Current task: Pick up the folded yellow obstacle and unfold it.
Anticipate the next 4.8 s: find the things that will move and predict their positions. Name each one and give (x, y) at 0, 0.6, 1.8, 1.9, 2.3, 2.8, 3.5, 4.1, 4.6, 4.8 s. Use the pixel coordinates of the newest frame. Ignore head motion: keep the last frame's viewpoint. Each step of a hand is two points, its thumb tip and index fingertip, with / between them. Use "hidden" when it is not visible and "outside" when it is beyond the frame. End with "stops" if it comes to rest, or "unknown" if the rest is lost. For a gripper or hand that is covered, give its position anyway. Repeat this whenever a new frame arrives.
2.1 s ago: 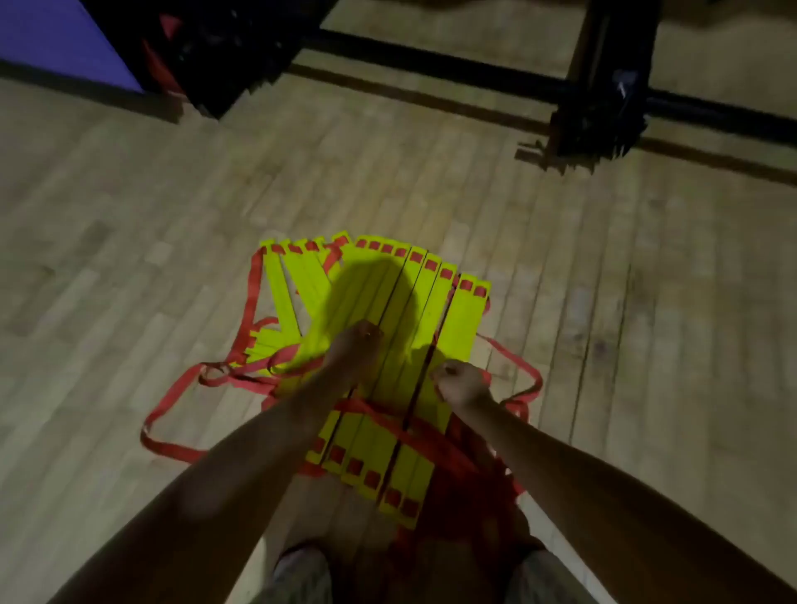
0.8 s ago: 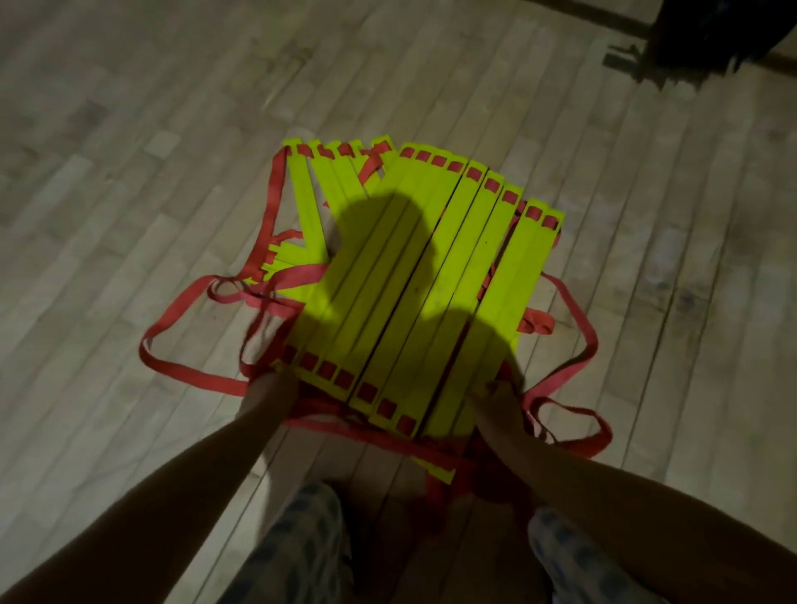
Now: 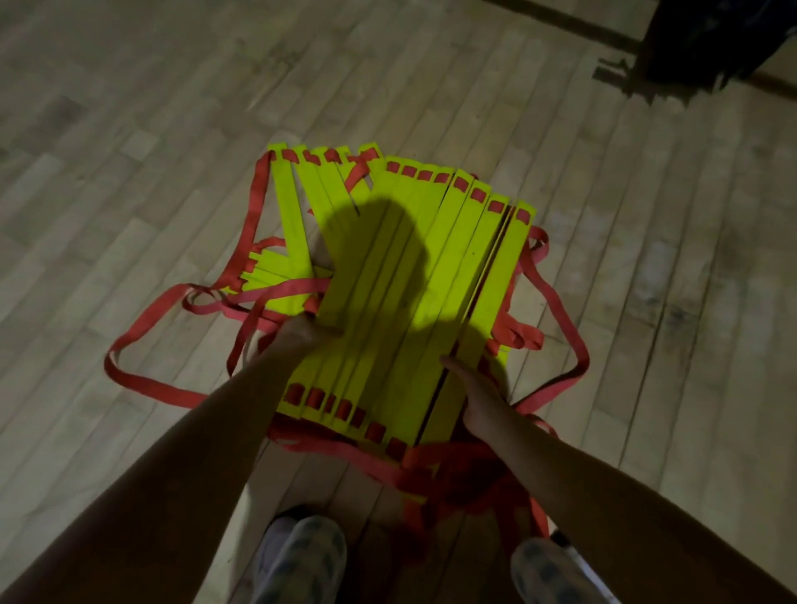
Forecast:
yellow slatted agility ladder: (408, 305) (426, 293) hidden hidden outside outside (731, 241) (742, 176) (722, 261) (678, 255)
left hand: (341, 332)/(322, 326) (383, 315)/(375, 299) unknown
right hand: (435, 363)/(437, 359) (450, 320)/(473, 330) unknown

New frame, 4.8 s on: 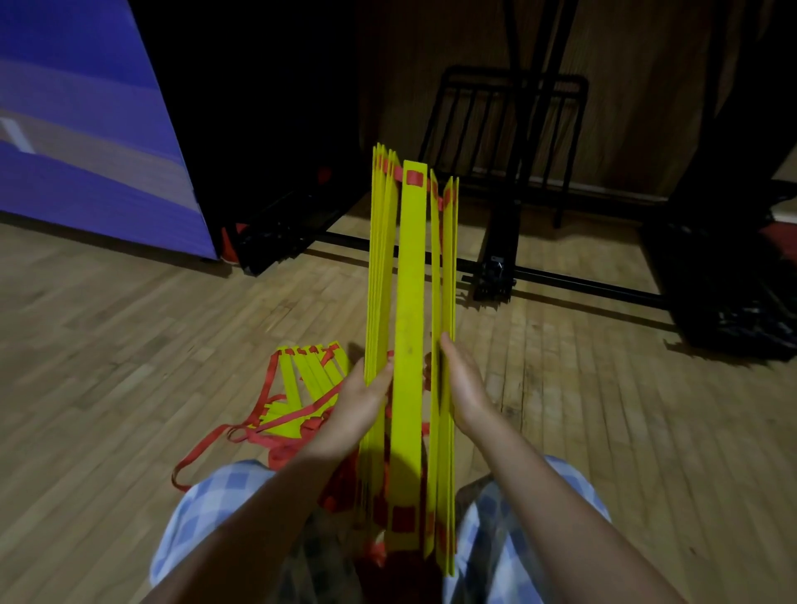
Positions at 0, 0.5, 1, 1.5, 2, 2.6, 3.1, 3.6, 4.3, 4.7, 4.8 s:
yellow slatted agility ladder: (410, 355) (407, 359) (402, 370) (391, 363) (377, 355) (345, 352) (342, 364) (349, 356) (362, 363) (365, 377) (362, 371)
left hand: (391, 361)/(390, 351) (392, 371)/(389, 355) (387, 362)/(389, 380) (381, 358)/(383, 347) (368, 354)/(364, 342) (339, 339)/(337, 332) (332, 339)/(330, 334) (346, 342)/(342, 337) (347, 350)/(338, 340) (347, 330)/(346, 335) (358, 334)/(350, 336)
right hand: (440, 328)/(439, 331) (435, 336)/(436, 339) (437, 338)/(415, 338) (429, 344)/(406, 357) (408, 351)/(392, 344) (379, 382)/(366, 373) (372, 399)/(371, 385) (377, 399)/(378, 399) (382, 388)/(377, 381) (377, 393)/(369, 381) (377, 393)/(369, 385)

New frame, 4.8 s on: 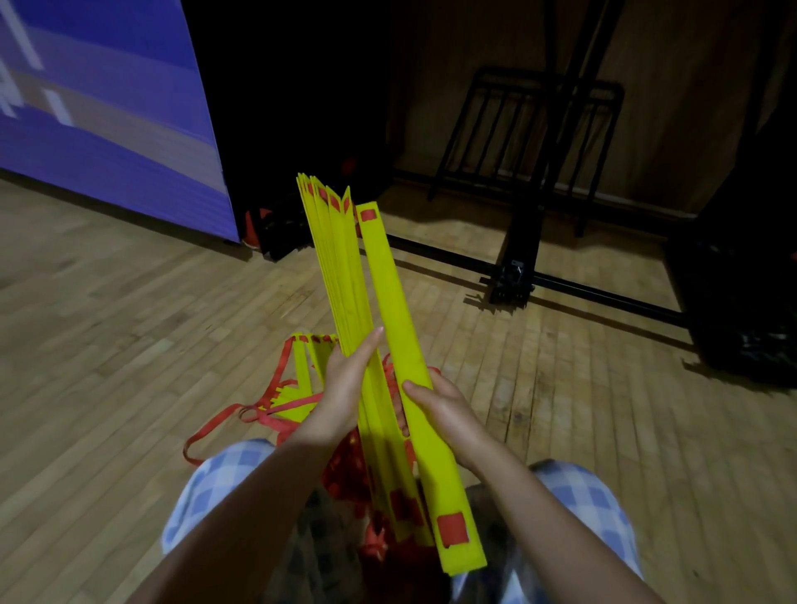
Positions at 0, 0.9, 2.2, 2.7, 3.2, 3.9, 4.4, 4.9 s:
yellow slatted agility ladder: (386, 361) (358, 341) (355, 347) (364, 346) (371, 356) (380, 355) (378, 336) (360, 328)
left hand: (386, 325)/(376, 327) (350, 323)/(362, 332) (355, 317)/(359, 326) (367, 318)/(365, 335) (378, 345)/(383, 342) (383, 343)/(375, 331) (381, 327)/(371, 319) (361, 321)/(378, 334)
right hand: (400, 384)/(393, 376) (393, 380)/(388, 358) (400, 383)/(381, 380) (377, 397)/(373, 418) (403, 391)/(399, 383) (414, 373)/(406, 370) (402, 381)/(417, 370) (392, 381)/(392, 357)

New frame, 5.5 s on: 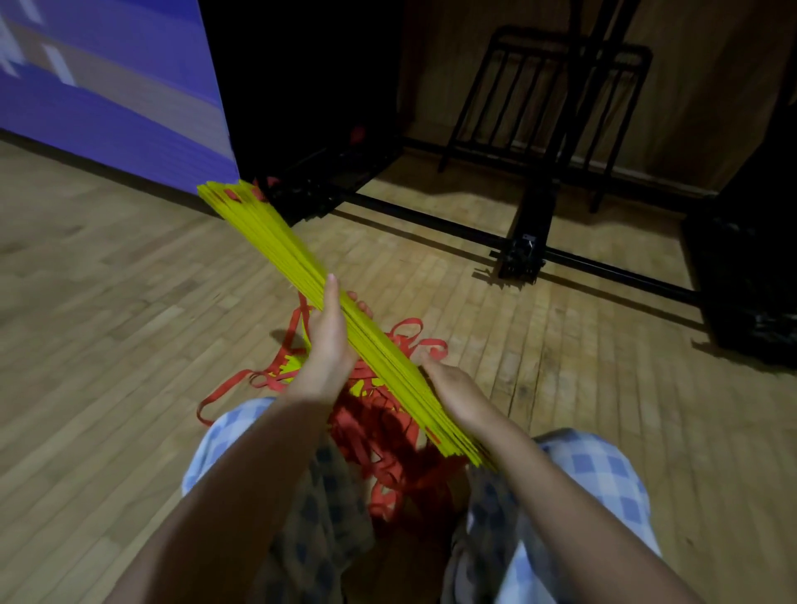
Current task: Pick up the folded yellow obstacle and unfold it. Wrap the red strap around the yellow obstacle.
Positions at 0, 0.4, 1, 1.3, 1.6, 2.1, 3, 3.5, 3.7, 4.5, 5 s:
yellow slatted agility ladder: (346, 318) (315, 310) (317, 289) (351, 284) (427, 330) (467, 387) (422, 327) (333, 317) (326, 308) (357, 316) (352, 340)
red strap: (389, 473) (389, 473) (427, 418) (428, 397) (480, 278) (539, 357) (467, 346) (389, 393) (403, 382) (431, 377) (500, 346)
left hand: (340, 270)/(354, 297) (305, 276)/(324, 293) (324, 267)/(337, 299) (354, 271)/(377, 309) (429, 352)/(429, 355) (466, 402)/(459, 411) (434, 321)/(433, 326) (333, 295)/(344, 324) (309, 298)/(345, 333) (374, 286)/(376, 298) (373, 320)/(361, 314)
right hand: (420, 349)/(402, 375) (496, 352)/(458, 367) (425, 366)/(423, 398) (426, 373)/(416, 386) (514, 311)/(502, 308) (581, 296)/(550, 296) (471, 355)/(448, 376) (393, 446)/(400, 481) (401, 456)/(430, 477) (446, 387)/(444, 402) (505, 355)/(511, 383)

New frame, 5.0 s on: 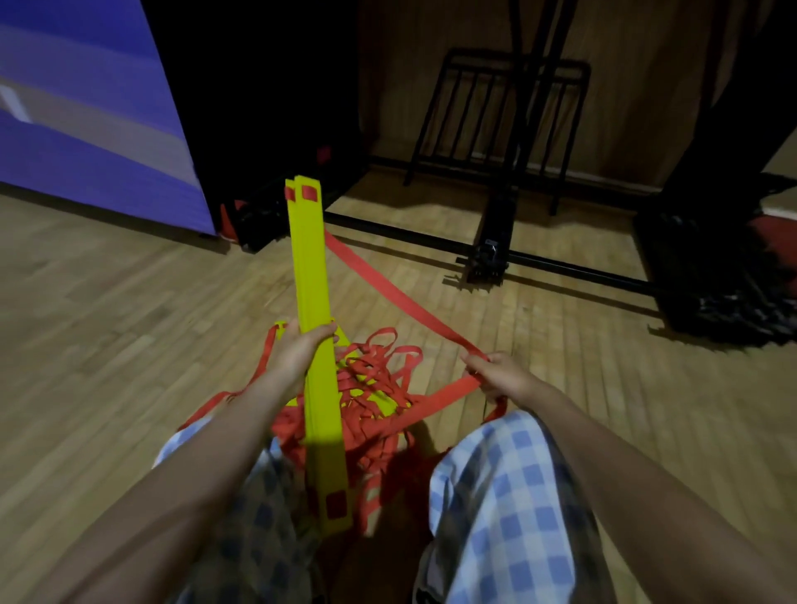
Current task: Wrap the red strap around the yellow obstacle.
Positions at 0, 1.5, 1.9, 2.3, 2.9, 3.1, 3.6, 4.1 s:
yellow slatted agility ladder: (318, 349) (332, 344) (316, 362) (322, 353) (317, 368) (304, 368) (284, 388) (277, 385)
red strap: (455, 342) (436, 324) (419, 335) (407, 349) (461, 364) (453, 369) (444, 367) (451, 333)
left hand: (336, 329)/(325, 324) (321, 300)/(340, 311) (311, 296)/(331, 307) (330, 314)/(339, 325) (340, 366)/(334, 354) (326, 355)/(314, 347) (292, 351)/(296, 353) (292, 353)/(292, 359)
right hand: (459, 350)/(467, 376) (460, 325)/(440, 351) (438, 325)/(425, 353) (420, 351)/(421, 374) (467, 375)/(477, 392) (472, 384)/(482, 404) (467, 374)/(488, 392) (488, 333)/(489, 360)

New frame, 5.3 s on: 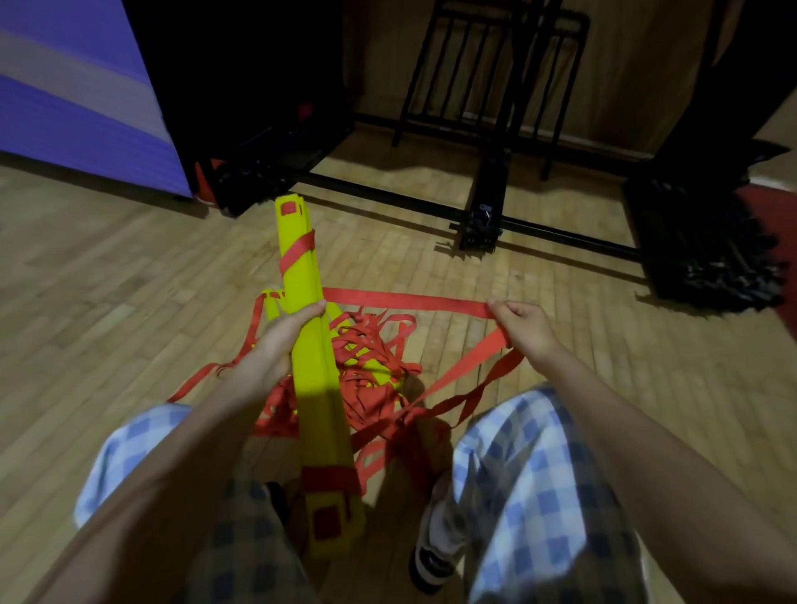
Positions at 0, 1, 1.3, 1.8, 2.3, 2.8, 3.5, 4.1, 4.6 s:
yellow slatted agility ladder: (314, 361) (284, 370) (289, 373) (301, 357) (311, 360) (338, 370) (336, 370) (351, 356) (342, 365)
red strap: (455, 306) (440, 352) (444, 347) (454, 299) (445, 304) (440, 303) (441, 299) (443, 300) (432, 308)
left hand: (325, 305)/(328, 311) (300, 318)/(291, 319) (294, 309)/(299, 321) (303, 314)/(306, 320) (299, 312)/(307, 315) (321, 309)/(337, 319) (334, 306)/(338, 312) (335, 303)/(344, 296) (320, 306)/(329, 306)
right hand: (490, 297)/(492, 325) (454, 379)/(469, 376) (468, 374)/(472, 371) (483, 304)/(480, 311) (473, 300)/(469, 309) (467, 296)/(463, 303) (472, 296)/(464, 301) (472, 298)/(466, 303) (452, 308)/(450, 316)

